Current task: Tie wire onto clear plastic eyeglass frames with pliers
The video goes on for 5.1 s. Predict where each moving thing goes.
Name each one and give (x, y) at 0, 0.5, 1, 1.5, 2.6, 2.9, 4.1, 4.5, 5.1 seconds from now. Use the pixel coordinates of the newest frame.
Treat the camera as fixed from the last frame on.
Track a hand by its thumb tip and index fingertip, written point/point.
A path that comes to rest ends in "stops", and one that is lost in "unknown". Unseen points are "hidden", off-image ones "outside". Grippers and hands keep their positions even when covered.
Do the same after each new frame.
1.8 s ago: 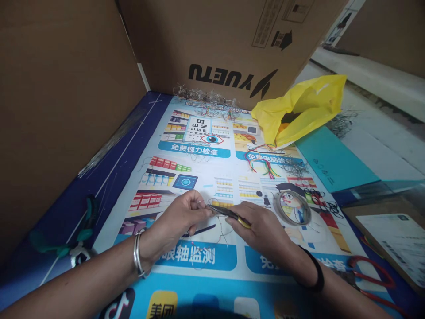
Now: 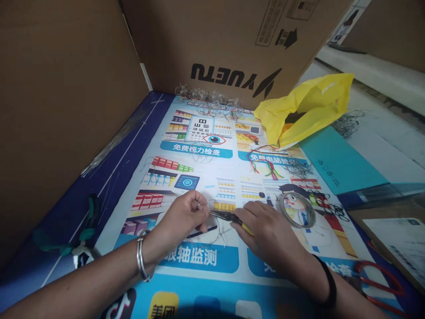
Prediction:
yellow-handled needle-nose pliers: (234, 219) (235, 219) (236, 220) (237, 225) (237, 224) (236, 224) (232, 211) (224, 206) (226, 207)
left hand: (213, 210)/(207, 208) (212, 211)/(207, 209) (215, 216)/(210, 208) (217, 222)/(211, 213) (217, 219)/(209, 211) (218, 219)/(209, 212) (218, 218)/(209, 211) (218, 209)/(216, 214) (217, 208)/(214, 218)
right hand: (235, 222)/(238, 222) (235, 223)/(238, 223) (236, 224)/(238, 223) (236, 229)/(240, 228) (237, 226)/(243, 227) (237, 227)/(241, 228) (230, 217)/(230, 212) (220, 209)/(223, 213) (219, 214)/(219, 210)

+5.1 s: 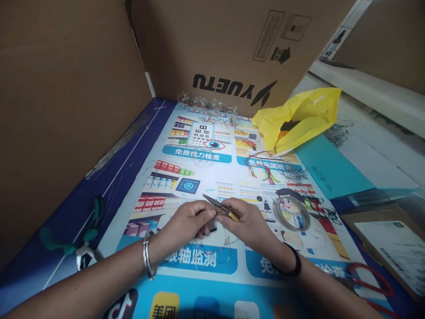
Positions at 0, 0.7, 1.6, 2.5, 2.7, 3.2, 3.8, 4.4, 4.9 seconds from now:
yellow-handled needle-nose pliers: (226, 210) (232, 206) (232, 204) (186, 172) (173, 163) (160, 162) (231, 188) (235, 209) (244, 210)
thin clear wire frame with beads: (220, 235) (217, 228) (215, 233) (223, 234) (223, 233) (223, 233) (224, 236) (229, 245) (228, 247)
left hand: (217, 210)/(214, 220) (209, 203)/(204, 210) (215, 205)/(209, 211) (220, 221)/(215, 223) (217, 222)/(214, 223) (218, 221)/(213, 222) (217, 218)/(213, 222) (221, 214)/(213, 217) (217, 217)/(214, 222)
right hand: (219, 217)/(219, 212) (227, 212)/(226, 211) (230, 209)/(226, 210) (180, 175)/(194, 176) (168, 165)/(182, 164) (167, 162)/(170, 164) (232, 193)/(238, 193) (244, 212)/(240, 207) (243, 216)/(240, 213)

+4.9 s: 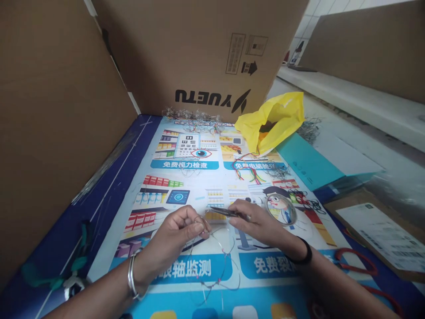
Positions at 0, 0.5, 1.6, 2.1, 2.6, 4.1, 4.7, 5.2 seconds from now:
yellow-handled needle-nose pliers: (232, 214) (228, 216) (224, 225) (225, 223) (225, 221) (224, 232) (223, 229) (223, 228)
thin clear wire frame with beads: (215, 253) (214, 253) (210, 251) (209, 248) (208, 248) stops
right hand: (231, 219)/(229, 217) (227, 220)/(228, 224) (223, 228)/(226, 225) (224, 227)/(226, 226) (223, 227)/(225, 227) (225, 234)/(229, 230) stops

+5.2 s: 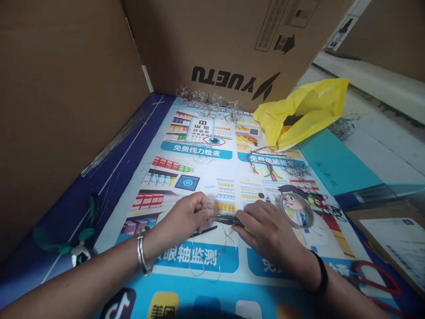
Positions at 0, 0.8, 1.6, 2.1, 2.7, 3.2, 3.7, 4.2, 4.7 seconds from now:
left hand: (214, 211)/(209, 214) (215, 213)/(209, 215) (214, 212)/(210, 215) (215, 214)/(209, 217) (215, 214)/(210, 216) (216, 216)/(211, 219) (214, 218)/(212, 220) stops
right hand: (236, 225)/(239, 222) (235, 226)/(241, 226) (235, 228)/(239, 228) (235, 227)/(241, 226) (234, 229)/(241, 230) stops

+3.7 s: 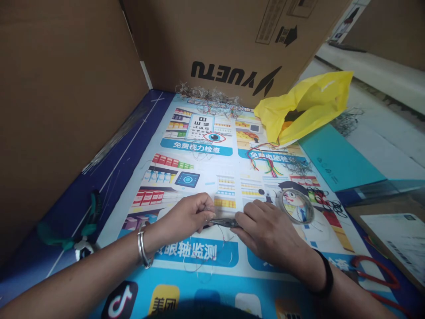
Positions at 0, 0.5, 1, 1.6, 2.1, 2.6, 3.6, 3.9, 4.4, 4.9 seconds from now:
yellow-handled needle-nose pliers: (232, 223) (232, 224) (232, 224) (249, 215) (240, 214) (243, 213) (246, 216) stops
thin clear wire frame with beads: (212, 241) (213, 241) (213, 241) (217, 233) (219, 232) stops
left hand: (214, 214)/(212, 215) (213, 215)/(211, 217) (214, 215)/(211, 218) (213, 213)/(211, 216) (215, 213)/(211, 215) (212, 204)/(207, 206) stops
right hand: (234, 226)/(242, 227) (235, 227)/(243, 228) (234, 227)/(241, 228) (249, 220)/(253, 217) (242, 219)/(249, 218) (246, 218)/(254, 221) (246, 221)/(253, 224) (249, 220)/(256, 224) (245, 219)/(252, 222) (243, 220)/(250, 222)

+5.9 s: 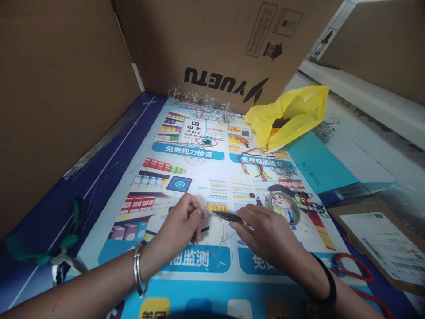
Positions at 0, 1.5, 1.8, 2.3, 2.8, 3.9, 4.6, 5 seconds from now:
yellow-handled needle-nose pliers: (235, 219) (228, 221) (228, 221) (227, 222) (226, 223) (223, 222) (230, 226) (230, 223)
left hand: (204, 209)/(201, 212) (213, 218)/(204, 213) (214, 219)/(204, 214) (210, 218)/(202, 212) (213, 218)/(203, 210) (210, 216)/(204, 211) (209, 219)/(204, 209) (210, 220)/(206, 210)
right hand: (235, 222)/(241, 225) (229, 226)/(233, 227) (228, 225)/(230, 225) (227, 227)/(231, 228) (227, 227)/(231, 231) (225, 226)/(228, 231) (230, 231)/(233, 230) (230, 228)/(235, 228)

